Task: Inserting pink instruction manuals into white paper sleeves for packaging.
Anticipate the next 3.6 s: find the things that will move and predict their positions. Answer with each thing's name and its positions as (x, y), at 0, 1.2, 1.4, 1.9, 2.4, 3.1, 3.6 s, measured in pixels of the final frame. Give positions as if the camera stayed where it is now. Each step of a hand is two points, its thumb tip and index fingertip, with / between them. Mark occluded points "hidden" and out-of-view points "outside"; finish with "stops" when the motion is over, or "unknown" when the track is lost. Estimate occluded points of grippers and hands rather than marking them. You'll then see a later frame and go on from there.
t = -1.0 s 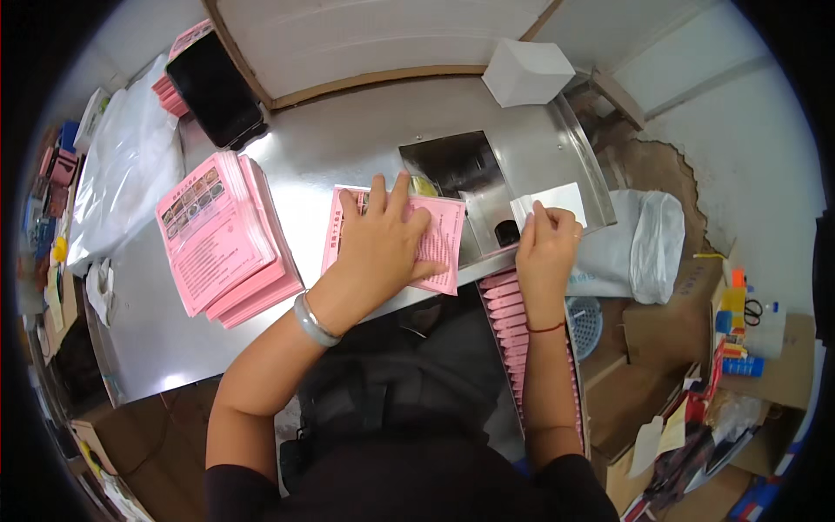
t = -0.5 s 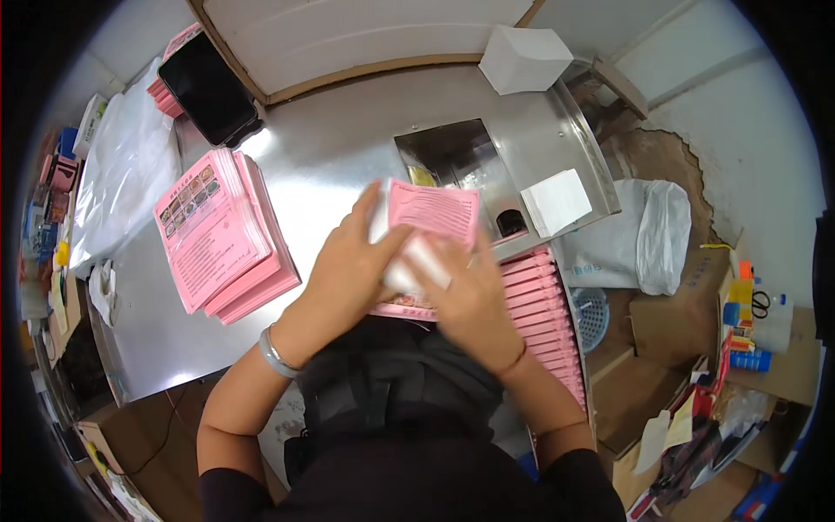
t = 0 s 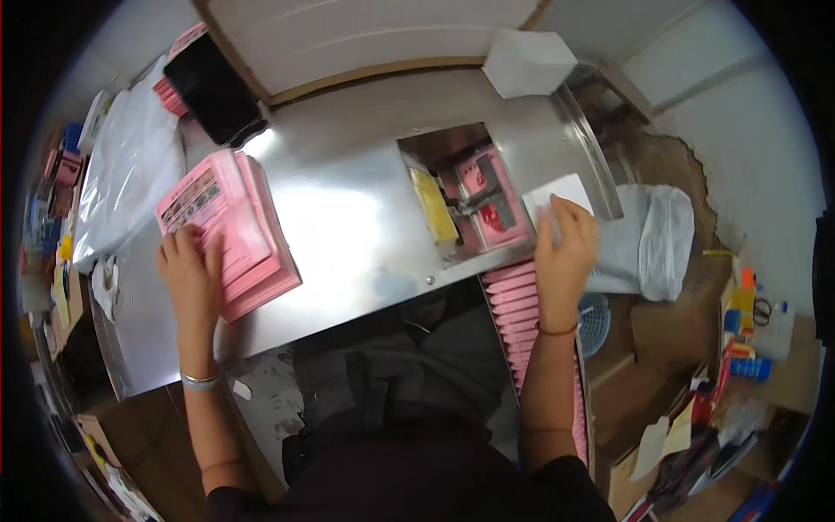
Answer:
pink printed leaflet: (211, 219) (336, 212) (395, 237) (399, 248) (419, 252) (430, 253) (208, 210)
thick stack of white paper sleeves: (528, 63) (528, 63) (528, 63) (525, 72) (562, 166) stops
thin stack of white paper sleeves: (558, 204) (479, 171) (589, 167) hidden hidden hidden hidden
white paper sleeve: hidden hidden hidden hidden (576, 154) (407, 313) (206, 228)
left hand: (209, 235)/(193, 226) (322, 243)/(338, 211) (383, 280)/(394, 251) (378, 288)/(390, 260) (408, 285)/(404, 257) (398, 296)/(403, 252) (222, 280)/(195, 239)
right hand: (530, 210)/(537, 201) (448, 192)/(452, 180) (568, 187)/(586, 156) (517, 62)/(525, 63) (547, 170)/(563, 151) (420, 336)/(397, 316) (231, 234)/(228, 217)

